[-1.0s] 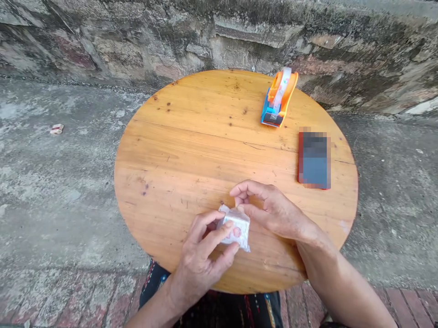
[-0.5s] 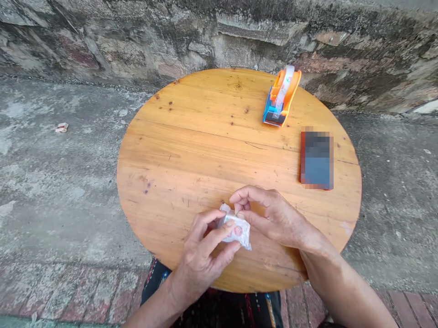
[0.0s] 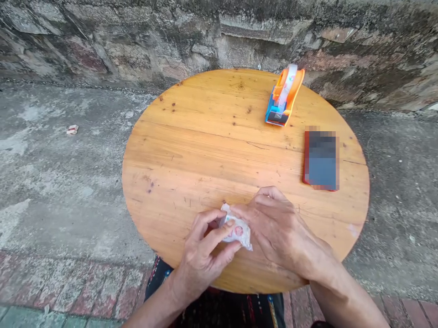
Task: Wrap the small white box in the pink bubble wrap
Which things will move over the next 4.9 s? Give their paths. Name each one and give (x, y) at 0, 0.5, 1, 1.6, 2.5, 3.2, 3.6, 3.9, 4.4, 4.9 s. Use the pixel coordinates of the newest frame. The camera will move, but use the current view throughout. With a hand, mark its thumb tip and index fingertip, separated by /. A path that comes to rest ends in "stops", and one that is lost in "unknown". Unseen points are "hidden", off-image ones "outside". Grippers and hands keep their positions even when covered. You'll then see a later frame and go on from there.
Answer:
left hand: (232, 241)/(235, 225) (230, 240)/(234, 224) (230, 241)/(235, 225) (232, 240)/(236, 227) (233, 240)/(237, 227) (233, 241)/(236, 223) (232, 239)/(236, 224) (233, 241)/(236, 224) (235, 243)/(235, 223) (210, 224)/(212, 211)
right hand: (247, 223)/(237, 226) (257, 206)/(244, 198) (245, 206)/(237, 193) (245, 207)/(235, 199) (245, 230)/(228, 213) (246, 228)/(228, 209) (258, 217)/(247, 189) (250, 230)/(236, 195) (267, 195)/(262, 175) (265, 187)/(262, 173)

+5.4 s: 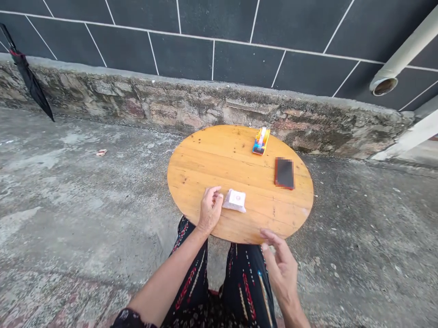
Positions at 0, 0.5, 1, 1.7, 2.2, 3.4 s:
left hand: (220, 195)/(221, 189) (218, 195)/(221, 190) (219, 197)/(224, 193) (218, 197)/(224, 194) (218, 197)/(223, 193) (227, 201)/(228, 189)
right hand: (266, 245)/(265, 234) (255, 233)/(259, 220) (253, 233)/(254, 221) (252, 234)/(250, 227) (252, 234)/(251, 228) (235, 210)/(244, 185)

